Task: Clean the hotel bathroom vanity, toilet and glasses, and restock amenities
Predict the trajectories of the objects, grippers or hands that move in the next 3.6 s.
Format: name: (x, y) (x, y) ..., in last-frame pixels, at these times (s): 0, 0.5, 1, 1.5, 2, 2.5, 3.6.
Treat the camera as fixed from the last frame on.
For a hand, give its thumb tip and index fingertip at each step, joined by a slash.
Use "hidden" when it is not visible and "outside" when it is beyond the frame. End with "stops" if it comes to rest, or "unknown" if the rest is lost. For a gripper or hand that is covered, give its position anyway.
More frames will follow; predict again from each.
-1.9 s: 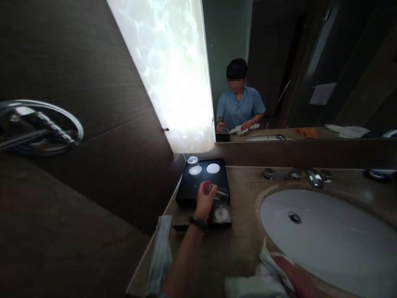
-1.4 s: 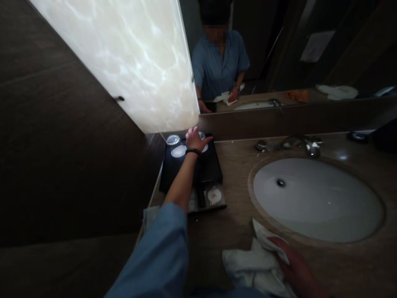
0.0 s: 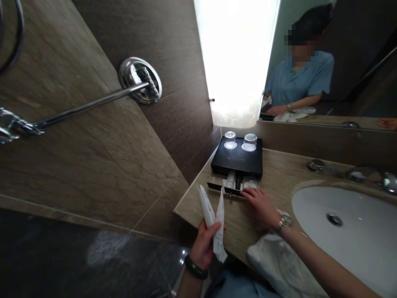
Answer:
black amenity box drawer: (234, 185) (230, 188) (230, 188) (230, 188) (230, 188) (230, 188) (234, 172)
long white amenity packet: (220, 223) (219, 209) (215, 184) (215, 181) (213, 180) (213, 180) hidden
long white amenity packet: (209, 217) (208, 209) (203, 206) (204, 215) (230, 207) (227, 183) hidden
slim white amenity packet: (206, 217) (205, 209) (199, 205) (196, 209) (206, 216) (204, 211) (225, 178)
crumpled white cleaning cloth: (282, 265) (282, 265) (282, 265) (282, 265) (282, 265) (282, 265) (275, 246)
left hand: (221, 222)/(215, 217) (218, 214)/(215, 208) (210, 202)/(206, 198) (204, 208)/(206, 205) (216, 213)/(214, 213) (215, 209)/(213, 209) (232, 181)/(232, 179)
right hand: (253, 205)/(242, 196) (225, 197)/(226, 187) (222, 179)/(221, 172) (217, 188)/(212, 187) (241, 187)/(242, 181) (231, 195)/(229, 184) (276, 223)/(269, 211)

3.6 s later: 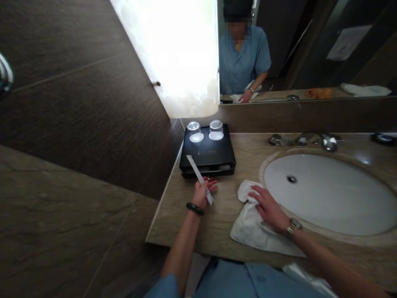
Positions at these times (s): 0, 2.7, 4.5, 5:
crumpled white cleaning cloth: (259, 223) hidden outside outside
left hand: (208, 180)/(207, 178) outside unknown
right hand: (257, 205)/(248, 196) outside outside outside

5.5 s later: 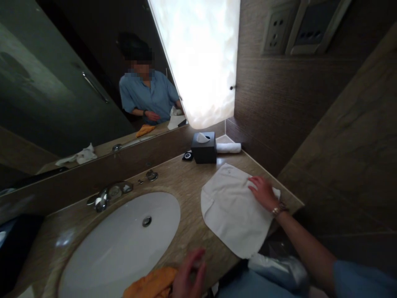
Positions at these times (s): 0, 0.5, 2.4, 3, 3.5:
white hand towel: (237, 209) (230, 211) (232, 186) (227, 173) (226, 162)
left hand: (205, 247)/(204, 234) (205, 200)/(203, 200) (225, 192)/(224, 191) (222, 168)/(223, 170) (217, 172)/(215, 168)
right hand: (248, 188)/(246, 182) (228, 192)/(227, 185) unknown

